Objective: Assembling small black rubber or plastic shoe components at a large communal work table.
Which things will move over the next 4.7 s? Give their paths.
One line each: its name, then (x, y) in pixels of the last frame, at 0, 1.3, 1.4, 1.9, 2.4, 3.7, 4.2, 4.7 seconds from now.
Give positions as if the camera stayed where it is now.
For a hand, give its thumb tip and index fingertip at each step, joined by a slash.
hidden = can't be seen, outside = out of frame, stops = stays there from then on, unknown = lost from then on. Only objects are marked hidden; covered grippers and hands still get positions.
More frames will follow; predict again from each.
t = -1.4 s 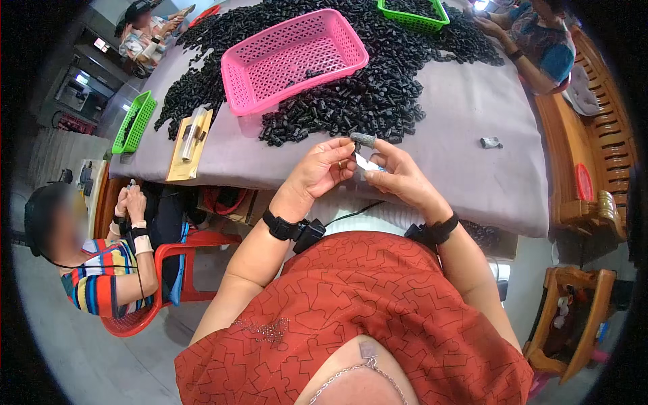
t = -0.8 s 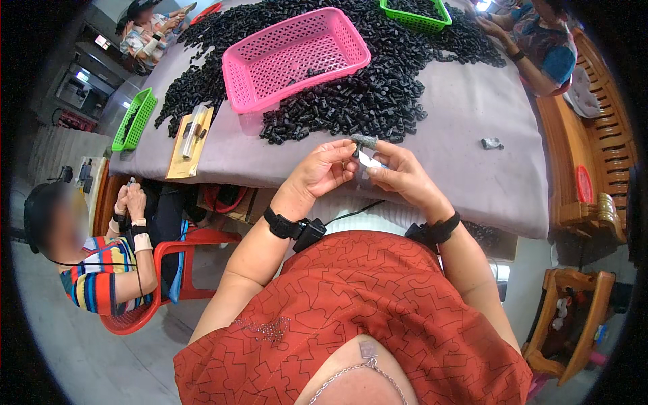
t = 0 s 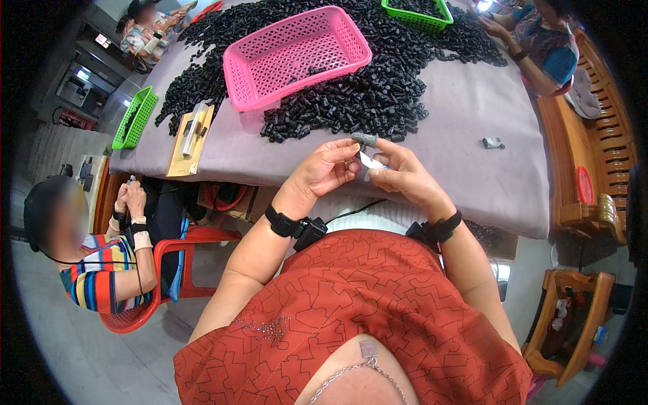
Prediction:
small metal trimming knife: (371, 162) (374, 157) (373, 158) (379, 151) (370, 160) stops
left hand: (355, 146)/(360, 147) (358, 150)/(367, 146) (360, 153)/(369, 148) (353, 146)/(365, 144) (350, 141)/(359, 132) (353, 143)/(366, 135) stops
right hand: (372, 170)/(361, 145) (374, 163)/(361, 148) (372, 165)/(360, 150) (377, 156)/(367, 138) (369, 169)/(360, 144) stops

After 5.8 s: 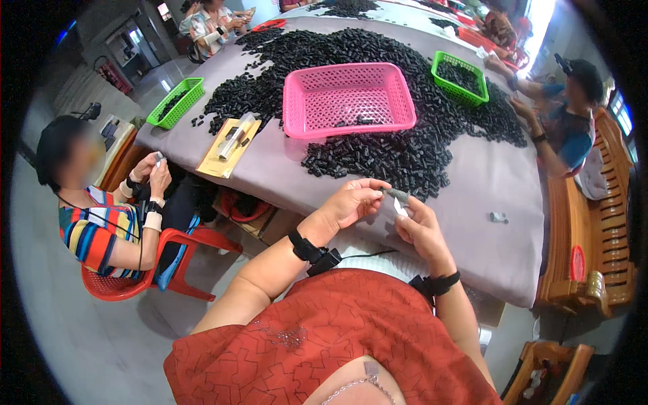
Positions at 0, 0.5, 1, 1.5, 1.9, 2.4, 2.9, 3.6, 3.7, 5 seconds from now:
small black rubber component: (383, 194) (384, 193) (364, 155) (343, 120) stops
small black rubber component: hidden hidden hidden hidden hidden (382, 190) (386, 198) (386, 203) (386, 203) (380, 194)
left hand: (379, 192)/(388, 187) (379, 185)/(388, 184) (371, 145)/(377, 136) (367, 162)/(367, 154) (373, 182)/(373, 174) (379, 185)/(384, 181) (381, 190)/(387, 186) (383, 194)/(391, 191) (383, 195)/(391, 191) (379, 188)/(387, 184)

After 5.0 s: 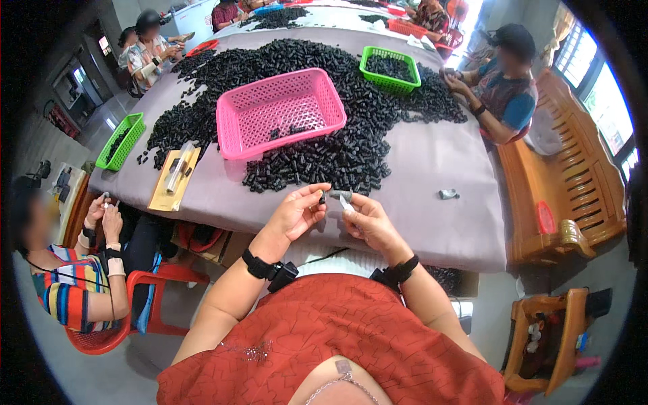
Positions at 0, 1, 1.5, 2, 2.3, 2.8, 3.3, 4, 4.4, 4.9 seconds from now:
small black rubber component: (322, 198) (327, 198) (329, 202) (329, 204) (329, 205) (333, 202) (334, 206) (329, 197) (336, 202) (337, 203)
left hand: (320, 193)/(328, 187) (323, 196)/(327, 193) (324, 198)/(327, 199) (323, 197)/(328, 201) (324, 199)/(329, 202) (326, 198)/(332, 200) (327, 201)/(334, 200) (321, 196)/(327, 195) (332, 206)/(336, 201) (332, 210)/(336, 203)
right hand: (344, 210)/(335, 199) (342, 215)/(336, 192) (339, 223)/(331, 196) (340, 219)/(330, 196) (341, 217)/(331, 201) (341, 221)/(331, 196) (342, 216)/(333, 197) (342, 217)/(334, 193) stops

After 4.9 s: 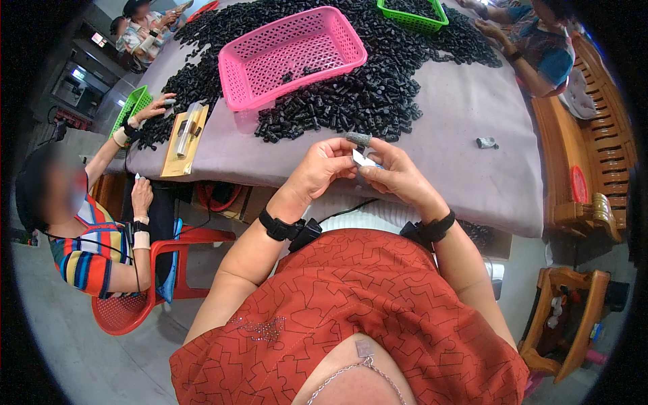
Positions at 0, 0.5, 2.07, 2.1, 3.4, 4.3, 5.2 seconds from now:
left hand: (356, 156)/(360, 148) (356, 157)/(362, 150) (351, 154)/(359, 148) (351, 155)/(358, 148) (348, 148)/(355, 144) (349, 148)/(356, 146) (346, 143)/(354, 147)

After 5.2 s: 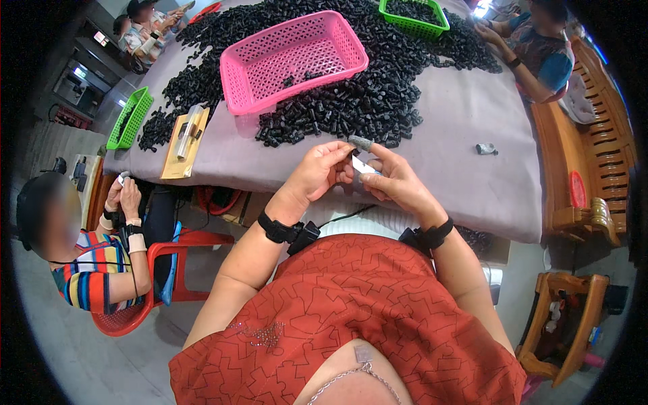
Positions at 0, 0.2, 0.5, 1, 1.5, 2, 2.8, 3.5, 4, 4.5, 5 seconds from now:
small metal trimming knife: (362, 167) (363, 166) (364, 164) (371, 154) (370, 155) (379, 150) (381, 150) (376, 151) (380, 151) (365, 163) (364, 167)
small black rubber component: (355, 153) (358, 154) (359, 152) (351, 145) (349, 144) (363, 166) hidden hidden hidden hidden hidden
small black rubber component: hidden hidden hidden hidden hidden hidden hidden hidden (359, 138) (357, 145) (358, 153)
left hand: (347, 149)/(355, 153) (348, 149)/(357, 154) (349, 152)/(357, 153) (343, 146)/(347, 144) (340, 144)/(346, 144) (357, 164)/(362, 164) (332, 125)/(336, 127) (350, 132)/(350, 127) (353, 141)/(352, 134) (348, 144)/(353, 146) (349, 150)/(357, 154)
right hand: (363, 174)/(355, 148) (362, 173)/(354, 150) (364, 171)/(356, 151) (369, 162)/(362, 143) (369, 163)/(362, 143) (371, 160)/(369, 145) (372, 159)/(372, 150) (372, 160)/(368, 153) (373, 161)/(371, 146) (364, 171)/(359, 147) (364, 175)/(355, 151)

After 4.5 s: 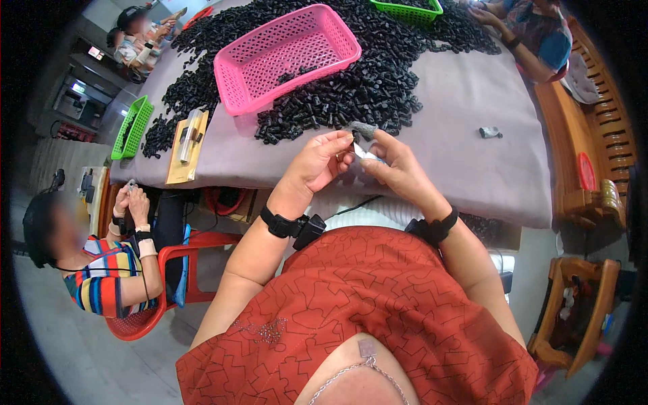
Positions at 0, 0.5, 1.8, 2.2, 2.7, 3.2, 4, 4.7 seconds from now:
small metal trimming knife: (364, 154) (364, 158) (368, 155) (365, 157) (366, 153) (371, 147) (398, 131) (372, 144)
small black rubber component: (356, 137) (357, 145) (354, 151) (355, 149) (350, 147) hidden hidden hidden
small black rubber component: hidden hidden hidden hidden hidden hidden (377, 130) (350, 142)
left hand: (347, 137)/(352, 138) (348, 142)/(357, 145) (348, 145)/(358, 147) (348, 144)/(357, 144) (344, 139)/(353, 142) (293, 68)/(282, 59) (377, 138)/(369, 133) (343, 139)/(351, 133)
right hand: (364, 162)/(358, 138) (364, 166)/(354, 142) (367, 163)/(355, 146) (365, 165)/(352, 142) (366, 162)/(355, 143) (368, 155)/(361, 148) (391, 134)/(390, 129) (372, 152)/(364, 138)

